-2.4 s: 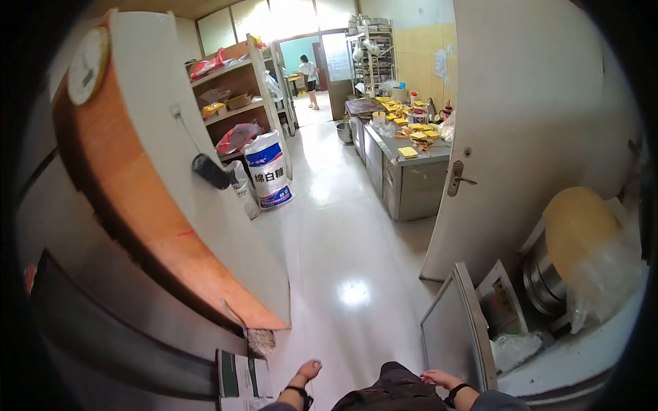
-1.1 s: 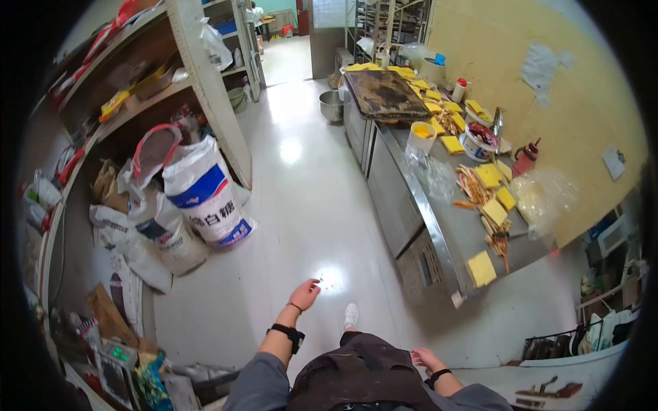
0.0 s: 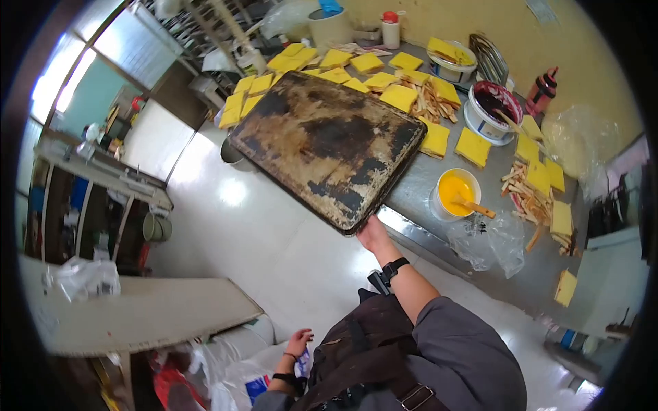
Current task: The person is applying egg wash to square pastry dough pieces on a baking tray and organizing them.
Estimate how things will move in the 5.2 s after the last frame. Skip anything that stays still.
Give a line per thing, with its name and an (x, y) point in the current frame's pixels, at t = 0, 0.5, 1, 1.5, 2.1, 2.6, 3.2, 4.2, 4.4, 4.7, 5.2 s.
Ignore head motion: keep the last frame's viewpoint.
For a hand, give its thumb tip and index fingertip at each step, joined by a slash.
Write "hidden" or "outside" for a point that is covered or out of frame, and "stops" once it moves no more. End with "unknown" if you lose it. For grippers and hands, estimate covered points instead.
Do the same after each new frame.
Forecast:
worn, brown-stained baking tray: (327, 146) (324, 138) (321, 133) (337, 121) stops
bright yellow pastry square: hidden hidden hidden (402, 186) (403, 186) (411, 189) (420, 202) (427, 201) (430, 214) (427, 236) (394, 136)
left hand: (309, 334)/(311, 330) (284, 313)/(286, 310) (261, 279)/(264, 279) (261, 274)/(263, 271) (269, 286)/(271, 283) (273, 286)/(276, 282) (270, 276)/(274, 272) (390, 218)/(397, 227) (397, 213)/(412, 224) (406, 218)/(423, 226) (365, 119)/(390, 122)
right hand: (364, 208)/(356, 203) (372, 207)/(363, 202) (390, 208)/(374, 196) (414, 201)/(410, 195) (410, 185)/(405, 188) (425, 197)/(419, 199) (432, 225)/(426, 222) (438, 223)/(434, 217) (443, 239)/(441, 228) (440, 260)/(441, 241) (451, 198)/(446, 173)

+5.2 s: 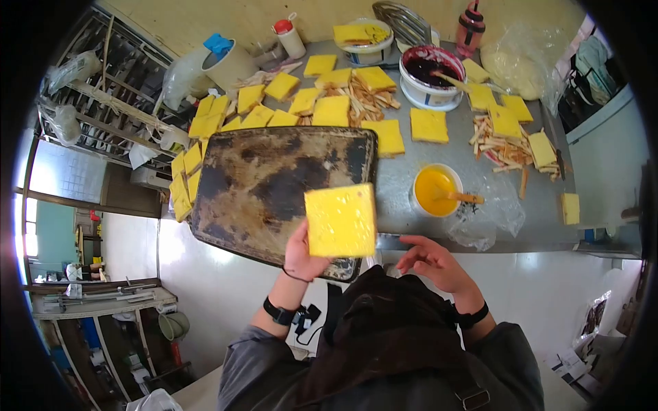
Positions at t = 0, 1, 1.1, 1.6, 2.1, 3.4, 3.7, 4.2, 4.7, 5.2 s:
bright yellow pastry square: (340, 221) (330, 149) stops
pale yellow pastry square: (571, 209) (571, 209) (571, 209) (569, 207) (564, 209) (322, 244) (313, 238) stops
left hand: (307, 217)/(331, 207) (272, 182)/(279, 171) (307, 193)/(311, 178) (578, 198)/(572, 201) (557, 192)/(560, 197) (292, 249)/(301, 238) (266, 232)/(279, 227) (305, 240)/(298, 220) (560, 156)/(552, 158) (531, 146)/(534, 152)
right hand: (413, 266)/(402, 241) (580, 219)/(579, 217) (587, 216)/(586, 216) (588, 201)/(581, 205) (584, 206)/(575, 203) (360, 223)/(340, 232) (355, 221)/(342, 230) (541, 182)/(521, 184) (555, 134)/(551, 139) (554, 134)/(548, 139)

